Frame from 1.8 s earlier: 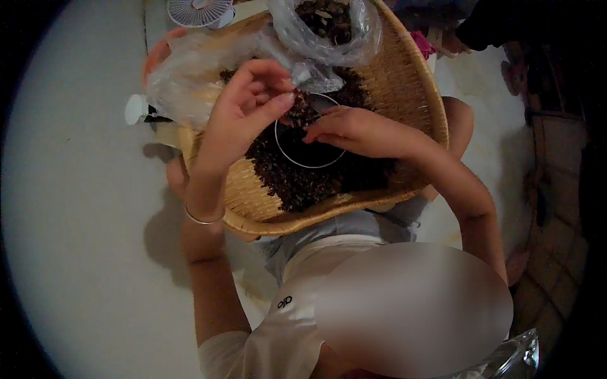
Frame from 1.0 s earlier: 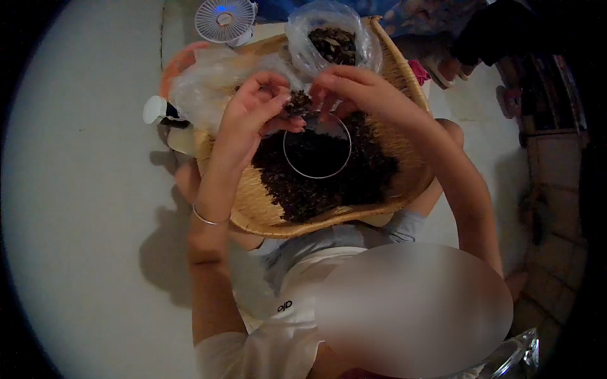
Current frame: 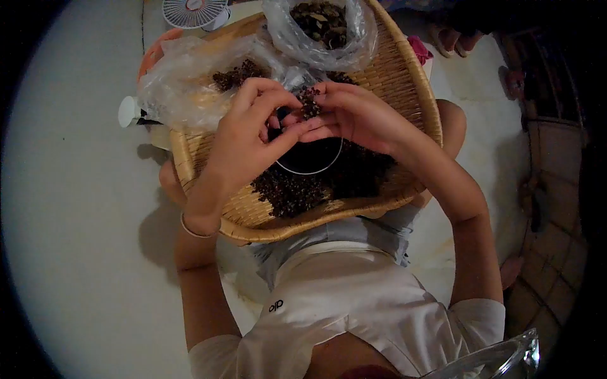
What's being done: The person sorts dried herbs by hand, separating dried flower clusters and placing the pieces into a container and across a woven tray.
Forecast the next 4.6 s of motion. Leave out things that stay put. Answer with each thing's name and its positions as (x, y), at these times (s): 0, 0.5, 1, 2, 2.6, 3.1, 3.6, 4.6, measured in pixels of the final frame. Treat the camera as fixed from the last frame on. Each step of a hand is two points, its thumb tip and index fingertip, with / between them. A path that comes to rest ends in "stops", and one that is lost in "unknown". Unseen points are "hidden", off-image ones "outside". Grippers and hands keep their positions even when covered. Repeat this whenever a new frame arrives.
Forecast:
dark dried flower cluster: (308, 101) (305, 107) (303, 112) (300, 116) (299, 116) (301, 114) (304, 111) (303, 108)
left hand: (300, 126)/(294, 107) (292, 120)/(288, 108) (289, 118)/(285, 108) (286, 122)/(284, 116) (286, 122)/(285, 115) (288, 125)/(286, 115) (296, 128)/(290, 113) (290, 123)/(287, 111)
right hand: (319, 96)/(303, 100) (319, 103)/(304, 103) (318, 111)/(299, 99) stops

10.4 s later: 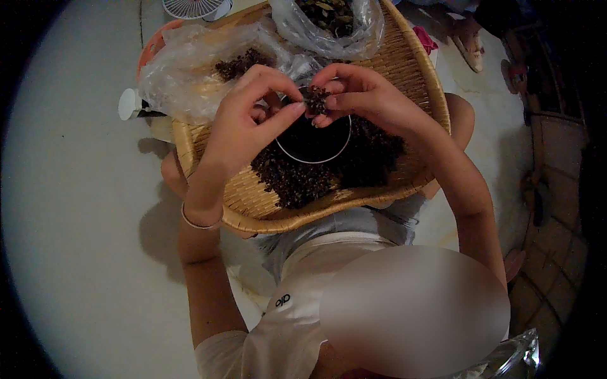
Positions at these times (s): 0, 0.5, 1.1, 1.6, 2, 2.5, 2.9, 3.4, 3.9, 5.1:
left hand: (300, 109)/(296, 96) (304, 110)/(304, 97) (304, 113)/(301, 103) (298, 110)/(301, 100) (304, 115)/(304, 101) (307, 118)/(313, 101) (307, 117)/(311, 102) (308, 118)/(309, 104) (307, 118)/(304, 106) (307, 117)/(304, 101)

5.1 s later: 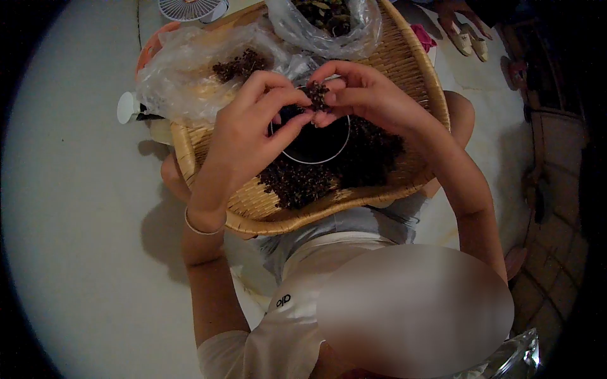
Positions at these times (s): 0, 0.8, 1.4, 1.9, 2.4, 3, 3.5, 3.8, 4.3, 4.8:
dark dried flower cluster: (317, 96) (317, 96) (314, 97) (312, 99) (313, 97) (313, 100) (314, 100) (311, 100) (304, 96) (305, 102)
left hand: (305, 118)/(302, 102) (305, 117)/(298, 104) (300, 110)/(295, 98) (300, 110)/(295, 100) (287, 98)/(291, 94) (299, 105)/(294, 99) (294, 103)/(292, 98) (292, 102)/(290, 99) (283, 97)/(286, 94) (280, 100)/(289, 94)
right hand: (329, 95)/(311, 84) (329, 94)/(312, 83) (327, 100)/(311, 86) (324, 106)/(311, 87) (328, 102)/(313, 86) (328, 100)/(311, 87) (330, 88)/(307, 90) (333, 85)/(306, 90) (339, 70)/(309, 90) (328, 106)/(304, 92)

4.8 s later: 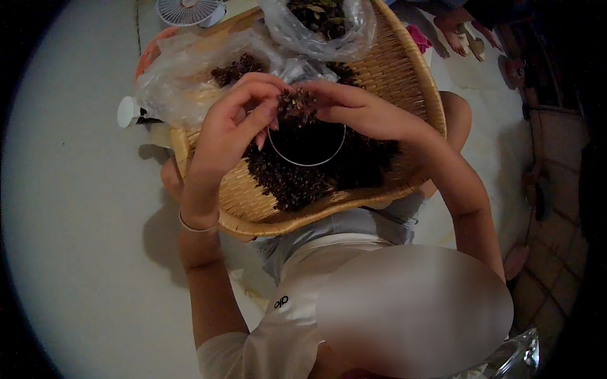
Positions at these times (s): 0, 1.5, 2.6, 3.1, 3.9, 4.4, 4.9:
dark dried flower cluster: (297, 106) (308, 113) (302, 108) (303, 107) (297, 106) (294, 107) (298, 103)
left hand: (271, 105)/(280, 99) (287, 113)/(292, 109) (283, 108)/(288, 105) (286, 111)/(290, 105) (275, 107)/(282, 103) (271, 106)/(279, 102) (285, 106)/(281, 101)
right hand: (319, 109)/(296, 96) (323, 107)/(315, 111) (322, 102)/(313, 107) (318, 103)/(312, 104) (317, 84)/(300, 104) (317, 111)/(294, 82) (310, 119)/(292, 88)

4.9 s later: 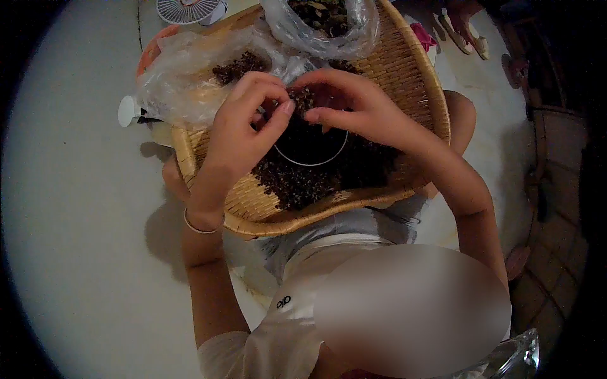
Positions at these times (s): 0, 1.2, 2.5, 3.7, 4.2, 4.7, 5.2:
dark dried flower cluster: (301, 101) (278, 91) (278, 97) stops
left hand: (288, 105)/(284, 100) (252, 88)/(269, 80) (250, 93)/(275, 82) (252, 95)/(276, 87) (254, 97)/(275, 84) (252, 97)/(274, 89) (249, 96)/(273, 89)
right hand: (313, 118)/(294, 87) (341, 109)/(296, 92) (328, 96)/(296, 103) (328, 102)/(303, 114) (327, 110)/(307, 121) (324, 109)/(301, 119) (325, 110)/(296, 116)

